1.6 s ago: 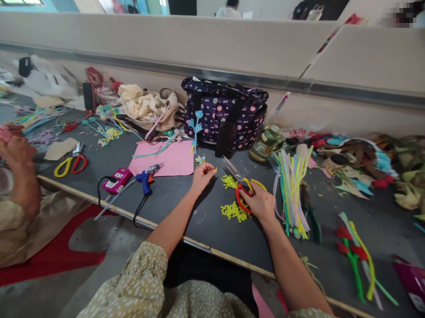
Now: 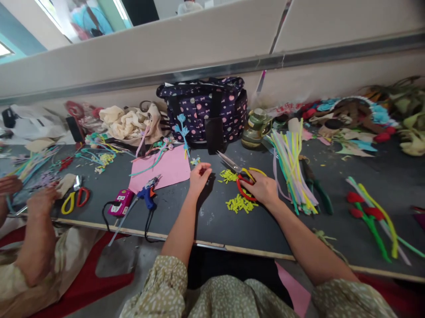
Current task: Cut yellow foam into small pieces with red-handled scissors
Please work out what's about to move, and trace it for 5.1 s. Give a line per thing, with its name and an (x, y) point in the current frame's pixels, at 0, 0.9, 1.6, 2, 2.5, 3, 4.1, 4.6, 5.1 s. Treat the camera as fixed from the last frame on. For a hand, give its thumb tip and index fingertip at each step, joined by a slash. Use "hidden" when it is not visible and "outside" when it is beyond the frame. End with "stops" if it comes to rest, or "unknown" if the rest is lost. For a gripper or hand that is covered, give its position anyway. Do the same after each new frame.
scissors with red and yellow handles: (240, 174) (244, 171) (243, 171) (242, 172) (233, 179) (231, 179) stops
small yellow foam piece: hidden hidden hidden (215, 167) (206, 166) (205, 165) stops
left hand: (210, 170)/(209, 167) (234, 193)/(235, 194) (236, 190)/(236, 194) (215, 169)/(213, 170) (206, 166)/(204, 169) stops
right hand: (241, 181)/(247, 177) (243, 178)/(249, 175) (243, 179)/(249, 174) (242, 181)/(246, 172) (238, 188)/(238, 179) (237, 188)/(238, 179) (235, 189)/(236, 182) stops

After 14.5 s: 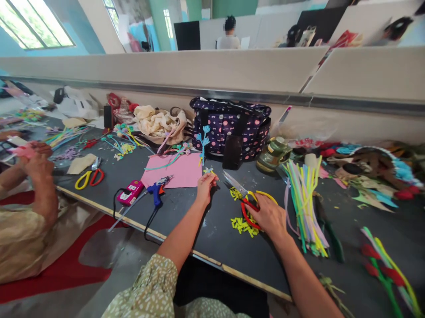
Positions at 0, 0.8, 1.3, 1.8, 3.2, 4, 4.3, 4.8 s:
scissors with red and yellow handles: (246, 196) (249, 196) (249, 194) (256, 192) (255, 193) (242, 199) stops
small yellow foam piece: hidden hidden hidden hidden (235, 187) (218, 176) stops
left hand: (215, 175)/(216, 177) (218, 176)/(219, 179) (217, 177)/(219, 181) (235, 196)/(234, 197) (235, 188)/(234, 190) (220, 179)/(217, 180) stops

